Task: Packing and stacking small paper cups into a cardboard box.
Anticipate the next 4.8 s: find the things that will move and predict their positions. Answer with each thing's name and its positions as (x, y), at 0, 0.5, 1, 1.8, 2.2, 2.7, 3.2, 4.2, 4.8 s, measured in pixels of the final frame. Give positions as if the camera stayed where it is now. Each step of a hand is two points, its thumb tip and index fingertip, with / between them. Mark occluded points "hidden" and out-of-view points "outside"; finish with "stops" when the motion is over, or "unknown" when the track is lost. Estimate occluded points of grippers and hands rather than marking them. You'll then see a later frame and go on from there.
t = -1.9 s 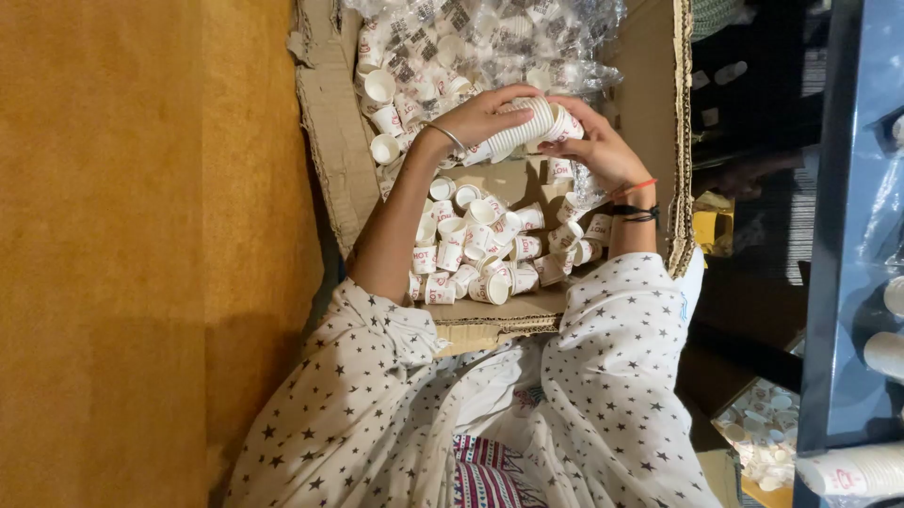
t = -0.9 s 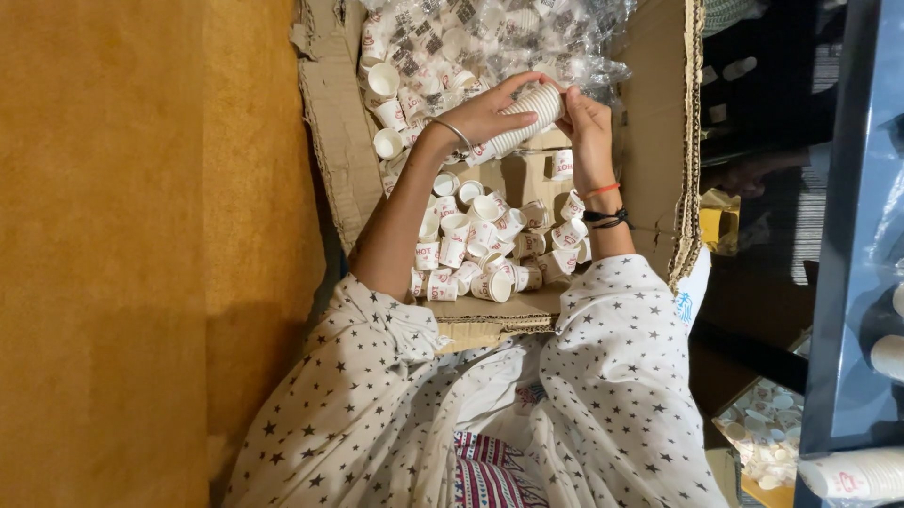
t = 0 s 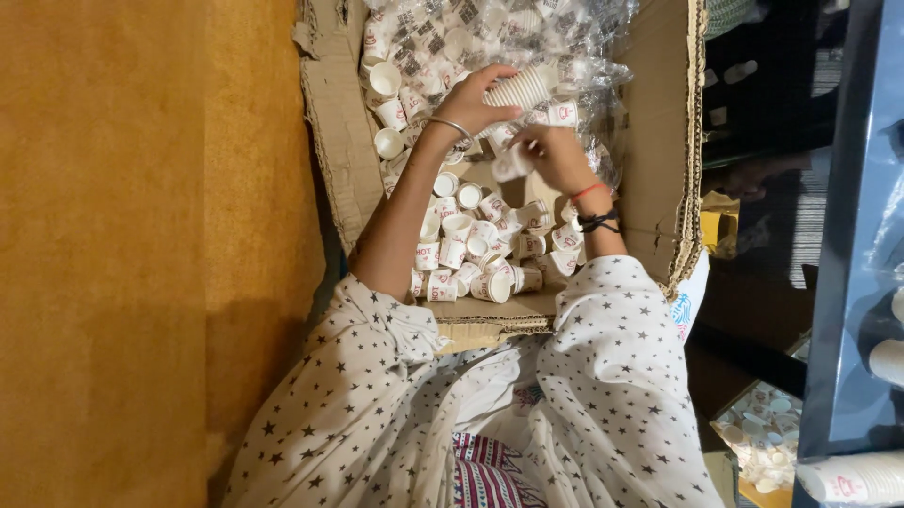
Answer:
tall stack of nested paper cups: (514, 93) (524, 116) (522, 99) (566, 92) (580, 81) (604, 74) (612, 71) (600, 71) (597, 69)
clear printed plastic sleeve: hidden hidden hidden hidden (509, 85) (541, 94) (530, 76) (524, 77) (521, 87)
white paper cup with red print: (511, 162) (565, 106) hidden hidden hidden hidden hidden hidden hidden
left hand: (520, 114)/(517, 74) (523, 137)/(534, 94) (530, 110)/(524, 75) (468, 112)/(473, 82) (500, 93)/(511, 71) (539, 111)/(549, 82) (529, 77)/(520, 47) (531, 66)/(525, 65) (519, 85)/(521, 69)
right hand: (525, 153)/(513, 145) (579, 98)/(574, 91) (499, 146)/(583, 51) (531, 124)/(616, 47) (560, 106)/(638, 49) (606, 88)/(624, 44) (613, 83)/(635, 43) (588, 90)/(651, 53) (572, 98)/(659, 38)

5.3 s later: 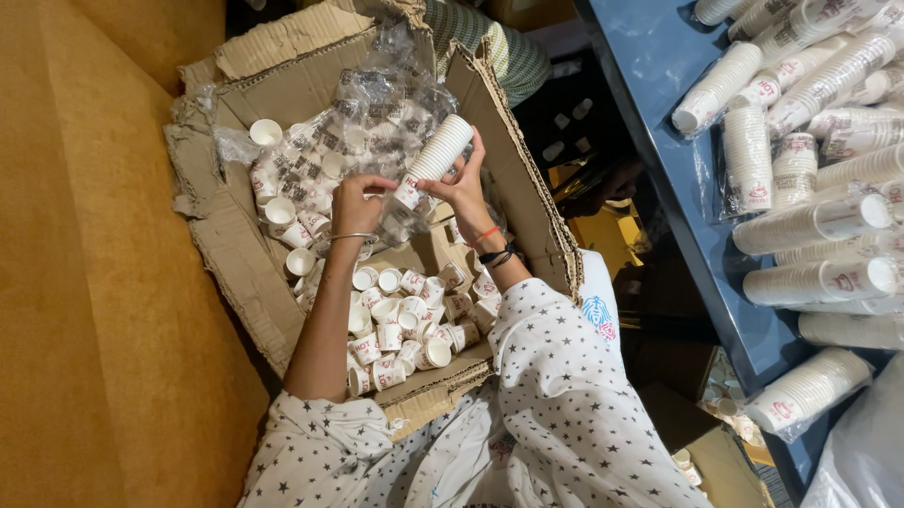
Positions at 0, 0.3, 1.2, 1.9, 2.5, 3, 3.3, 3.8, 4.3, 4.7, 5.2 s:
tall stack of nested paper cups: (434, 159) (434, 159) (442, 158) (451, 154) (452, 155) (453, 153) (457, 151) (458, 153) (458, 154) (458, 151) (474, 145)
clear printed plastic sleeve: (393, 212) (398, 225) (416, 239) (405, 213) (399, 222) (411, 207) (414, 202) (418, 202) (413, 200) (404, 194) (410, 173)
left hand: (384, 198)/(394, 186) (389, 197)/(391, 189) (414, 264)/(423, 234) (419, 256)/(430, 234) (422, 260)/(442, 243) (427, 233)/(427, 229) (430, 218)/(425, 217) (430, 208)/(419, 207) (400, 174)/(411, 211) (408, 198)/(410, 178) (401, 186)/(396, 137)
right hand: (422, 183)/(474, 127) (423, 182)/(474, 127) (427, 174)/(486, 128) (439, 172)/(493, 127) (439, 172)/(494, 126) (440, 171)/(494, 125) (444, 166)/(499, 126) (448, 165)/(497, 132) (447, 166)/(498, 134) (448, 166)/(498, 132) (443, 160)/(533, 134)

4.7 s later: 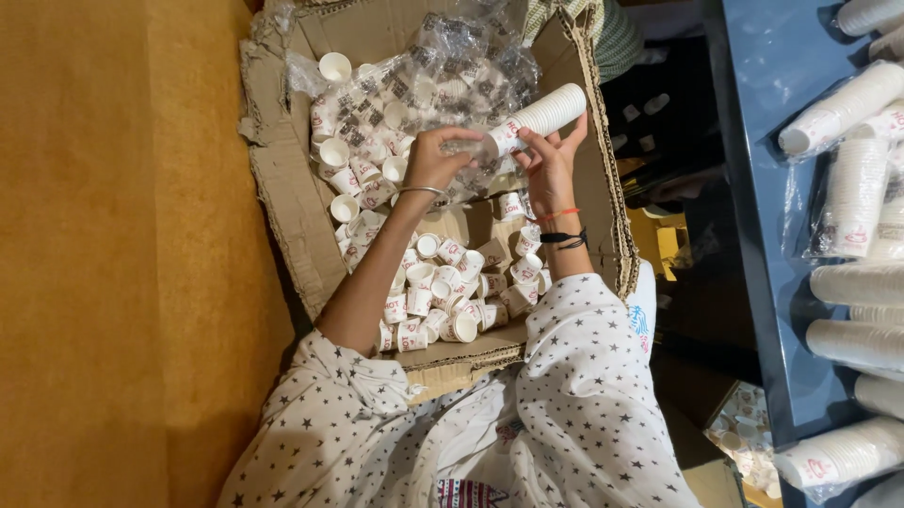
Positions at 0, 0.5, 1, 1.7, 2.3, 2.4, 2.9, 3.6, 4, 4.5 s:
tall stack of nested paper cups: (535, 120) (562, 116) (557, 108) (482, 129) (475, 148) (478, 159) (486, 142) (430, 166) (423, 167) (635, 61)
clear printed plastic sleeve: (469, 155) (485, 135) (487, 135) (467, 137) (470, 148) (474, 158) (483, 142) (428, 166) (421, 166) (624, 72)
left hand: (472, 160)/(479, 140) (470, 146)/(476, 93) (479, 156)/(491, 97) (481, 154)/(483, 96) (477, 122)/(466, 79) (497, 143)/(491, 94) (492, 177)/(491, 112) (462, 136)/(454, 117) (424, 108)/(425, 119) (421, 106)/(421, 111)
right hand: (523, 133)/(582, 106) (522, 126)/(626, 114) (509, 124)/(615, 99) (505, 152)/(488, 131) (499, 148)/(497, 122) (501, 137)/(496, 125) (500, 142)/(510, 96) (475, 148)/(495, 109) (447, 205)/(437, 176) (628, 158)/(623, 95)

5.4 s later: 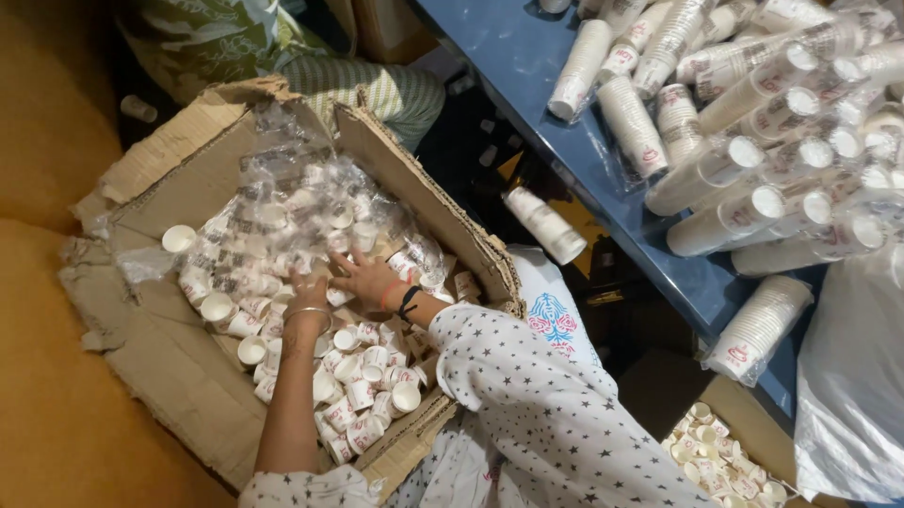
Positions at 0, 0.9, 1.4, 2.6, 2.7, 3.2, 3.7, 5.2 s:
short stack of nested paper cups: hidden hidden hidden (331, 256) (328, 254) (343, 262) (333, 259) (303, 247)
left hand: (339, 319)/(322, 275) (351, 314)/(340, 270) (348, 314)/(350, 299) (350, 260)/(331, 230) (344, 260)/(324, 228) (362, 275)/(336, 231) (348, 263)/(333, 247) (317, 231)/(315, 235)
right hand: (361, 312)/(330, 282) (370, 316)/(347, 293) (382, 332)/(360, 313) (343, 257)/(350, 241) (351, 262)/(364, 237) (362, 262)/(343, 238) (377, 246)/(358, 233) (362, 431)/(319, 419)

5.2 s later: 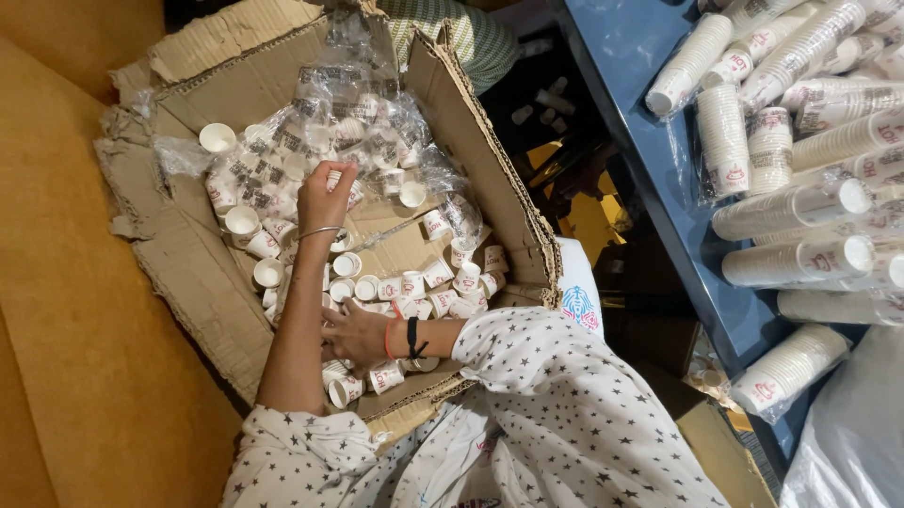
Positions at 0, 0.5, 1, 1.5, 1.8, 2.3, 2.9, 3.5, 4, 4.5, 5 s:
short stack of nested paper cups: (336, 179) (335, 182) (346, 193) (371, 201) (377, 204) (381, 206) (371, 194) (360, 189) (333, 181) (336, 183) (362, 186)
handful of white paper cups: hidden hidden (410, 179) (398, 175) (392, 177) (410, 198) (397, 185) (386, 187) hidden hidden hidden
left hand: (354, 166)/(350, 170) (352, 168)/(346, 172) (376, 203)/(354, 182) (394, 218)/(381, 185) (399, 224)/(376, 191) (394, 237)/(392, 186) (395, 200)/(381, 184) (382, 188)/(373, 192) (353, 172)/(339, 175) (359, 176)/(346, 174) (382, 192)/(363, 175)
right hand: (358, 376)/(318, 355) (351, 296)/(320, 295) (400, 184)/(402, 173) (403, 167)/(395, 165) (390, 176)/(376, 179) (401, 202)/(402, 200) (393, 209)/(395, 145) (383, 209)/(371, 147) (354, 296)/(342, 290) (375, 250)/(358, 237) (386, 172)/(391, 185)

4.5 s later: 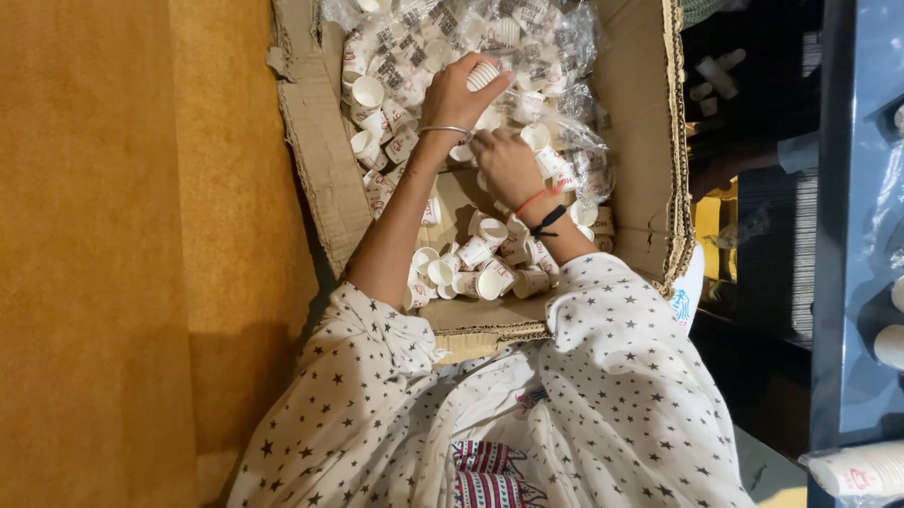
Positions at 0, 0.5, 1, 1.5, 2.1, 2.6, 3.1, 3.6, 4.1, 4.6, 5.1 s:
short stack of nested paper cups: (482, 76) (507, 89) (482, 62) (489, 68) (492, 80) (520, 120) (495, 61) stops
left hand: (512, 77)/(494, 69) (526, 104)/(510, 78) (509, 61)/(490, 45) (515, 72)/(496, 54) (513, 102)/(497, 58) (538, 149)/(548, 95) (513, 67)/(504, 44) (510, 71)/(500, 49) (513, 74)/(502, 48) (515, 78)/(504, 55) (516, 75)/(503, 43)
right hand: (486, 165)/(474, 145) (541, 82)/(539, 100) (439, 194)/(437, 174) (440, 230)/(423, 216) (545, 111)/(546, 110) (540, 116)/(541, 113) (423, 245)/(410, 222) (431, 311)/(398, 281) (435, 286)/(412, 269) (419, 299)/(423, 284) (478, 213)/(459, 216)

